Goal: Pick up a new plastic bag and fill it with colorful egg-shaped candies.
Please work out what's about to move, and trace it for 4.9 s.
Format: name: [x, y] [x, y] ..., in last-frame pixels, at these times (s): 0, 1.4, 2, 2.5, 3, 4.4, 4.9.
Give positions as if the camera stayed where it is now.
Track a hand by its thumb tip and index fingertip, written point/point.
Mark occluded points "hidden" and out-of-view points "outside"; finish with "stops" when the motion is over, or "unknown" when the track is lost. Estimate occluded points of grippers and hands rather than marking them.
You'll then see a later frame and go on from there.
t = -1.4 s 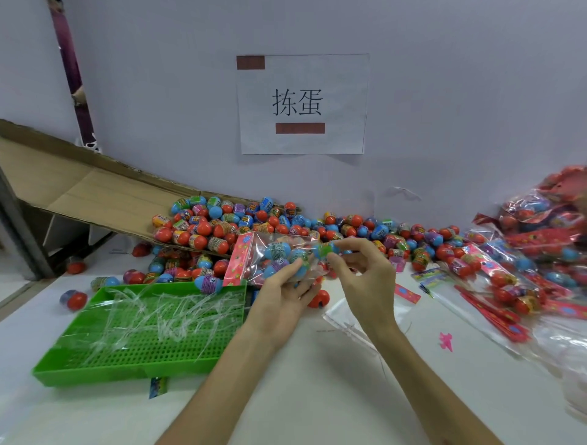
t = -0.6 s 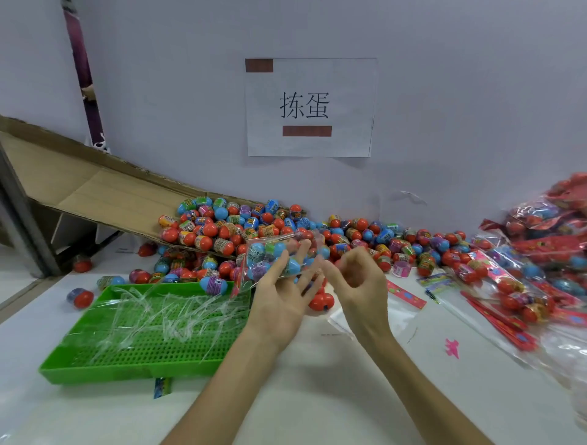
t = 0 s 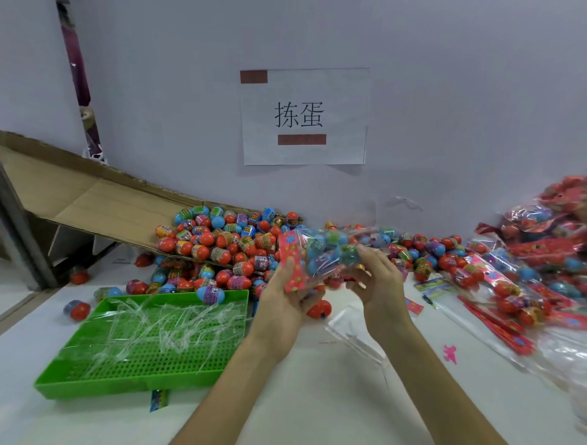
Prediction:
clear bag of blue egg candies with red header: [321, 255] [324, 292] [332, 293] [315, 290] [317, 293] [332, 332] [336, 339]
left hand: [302, 260]/[315, 254] [337, 309]/[332, 288] [337, 280]/[328, 274] [303, 269]/[310, 270] [296, 268]/[300, 264] [317, 282]/[331, 270] [323, 288]/[333, 274]
right hand: [355, 247]/[346, 248] [323, 276]/[325, 263] [330, 274]/[331, 275] [323, 269]/[321, 270] [330, 260]/[329, 271] [313, 280]/[313, 268] [319, 277]/[317, 268]

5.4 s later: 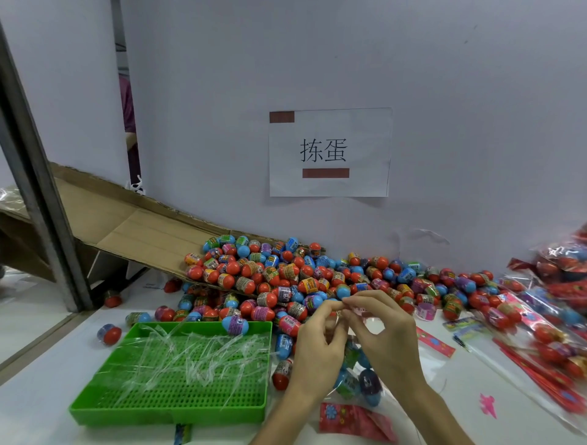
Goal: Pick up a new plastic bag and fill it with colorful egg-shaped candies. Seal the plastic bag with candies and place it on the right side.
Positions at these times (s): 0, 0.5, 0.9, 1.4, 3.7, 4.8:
clear bag of blue egg candies with red header: [356, 378] [353, 377] [353, 379] [354, 381] [345, 390] [354, 340]
left hand: [348, 313]/[356, 305] [345, 320]/[358, 309] [346, 321]/[356, 309] [347, 323]/[356, 304] [329, 331]/[342, 325] [339, 302]/[344, 301]
right hand: [343, 314]/[342, 301] [345, 316]/[340, 309] [348, 316]/[345, 312] [353, 311]/[350, 313] [283, 330]/[263, 337] [370, 312]/[363, 313]

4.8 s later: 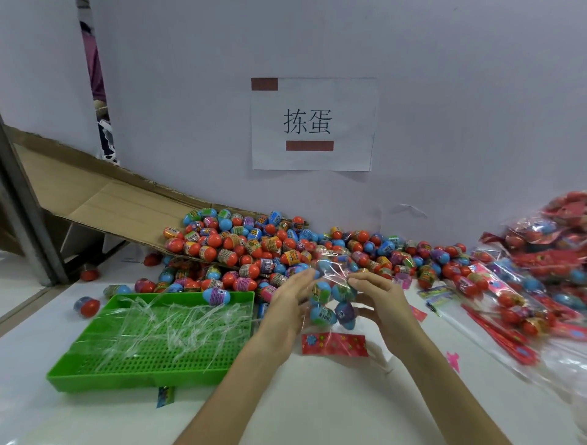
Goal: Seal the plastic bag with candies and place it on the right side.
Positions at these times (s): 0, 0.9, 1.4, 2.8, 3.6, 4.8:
clear bag of blue egg candies with red header: [334, 307] [339, 308] [338, 314] [342, 317] [346, 312] [331, 293]
left hand: [320, 271]/[325, 271] [334, 280]/[338, 273] [323, 281]/[327, 290] [326, 289]/[322, 291] [328, 307]/[320, 290] [312, 303]/[305, 285]
right hand: [349, 281]/[343, 282] [350, 288]/[340, 274] [347, 291]/[351, 286] [353, 291]/[359, 296] [368, 293]/[367, 295] [352, 273]/[343, 267]

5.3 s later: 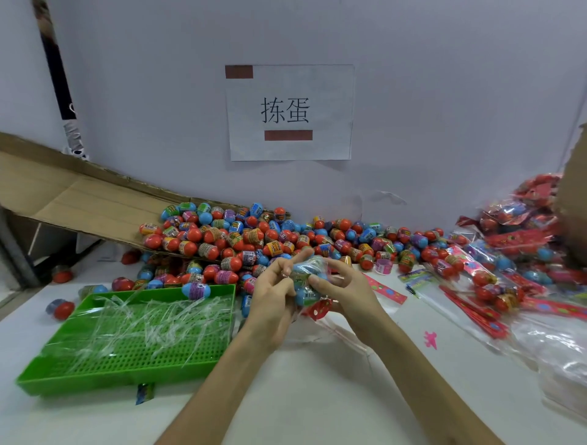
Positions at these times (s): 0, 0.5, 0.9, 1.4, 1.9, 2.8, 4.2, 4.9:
clear bag of blue egg candies with red header: [311, 283] [309, 286] [315, 286] [315, 285] [310, 295] [311, 296] [310, 313] [306, 269]
left hand: [298, 289]/[294, 275] [294, 290]/[288, 277] [292, 295]/[285, 276] [292, 296]/[283, 275] [306, 264]/[302, 262] [296, 260]/[301, 262] [303, 276]/[302, 263] [296, 263]/[293, 269]
right hand: [307, 278]/[313, 260] [317, 274]/[312, 265] [323, 270]/[317, 267] [330, 258]/[319, 267] [319, 271]/[318, 271] [327, 262]/[321, 264] [304, 282]/[304, 283] [339, 263]/[336, 269]

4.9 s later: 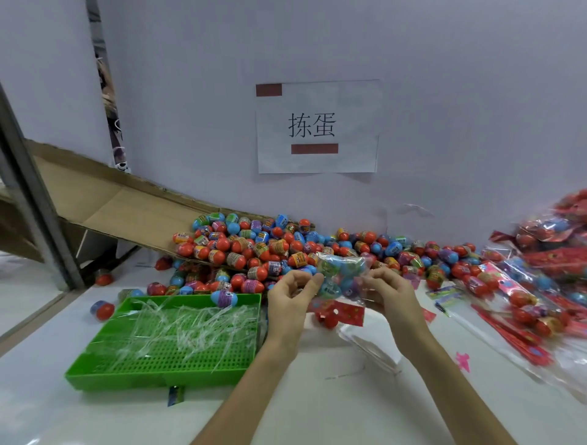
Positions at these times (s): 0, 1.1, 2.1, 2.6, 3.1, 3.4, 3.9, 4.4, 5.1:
clear bag of blue egg candies with red header: [340, 284] [337, 306] [342, 323] [335, 317] [441, 219] [506, 249] stops
empty clear bag with red header: hidden hidden hidden hidden [388, 326] [388, 326] [388, 326] [381, 326] [387, 269]
left hand: [322, 275]/[319, 281] [329, 285]/[332, 287] [329, 285]/[334, 288] [320, 284]/[325, 277] [300, 278]/[312, 277] [305, 282]/[316, 282] [316, 291]/[326, 292] [354, 323]/[361, 321] [364, 319]/[356, 295]
right hand: [365, 277]/[362, 283] [345, 287]/[341, 283] [352, 289]/[347, 298] [340, 294]/[341, 298] [465, 250]/[450, 241] [461, 267]/[456, 251] [388, 295]/[391, 280] [388, 299]/[386, 296] [411, 256]/[396, 256]

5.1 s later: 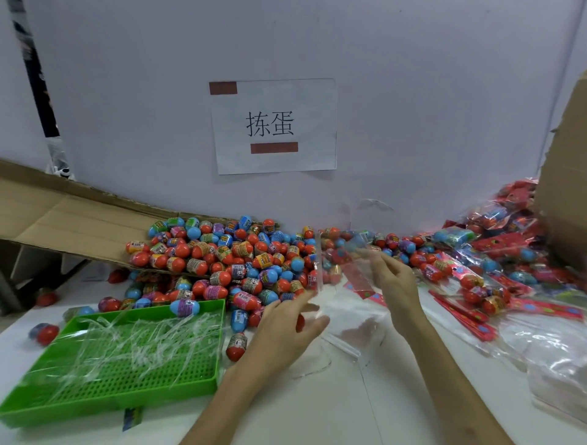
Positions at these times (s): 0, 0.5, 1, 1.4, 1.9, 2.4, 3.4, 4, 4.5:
empty clear bag with red header: [347, 264] [316, 276] [296, 287] [294, 287] [279, 271] [282, 273] hidden hidden hidden
empty clear bag with pink-red header: [349, 266] [317, 276] [298, 286] [311, 285] [349, 262] [340, 294] stops
left hand: [328, 315]/[321, 291] [297, 293]/[305, 292] [302, 285]/[298, 299] [290, 285]/[291, 298] [260, 274]/[266, 276] [276, 276]/[280, 283] unknown
right hand: [370, 250]/[356, 250] [335, 264]/[334, 247] [296, 299]/[297, 289] [338, 264]/[332, 265] [348, 274]/[339, 262] [311, 287]/[315, 256] unknown

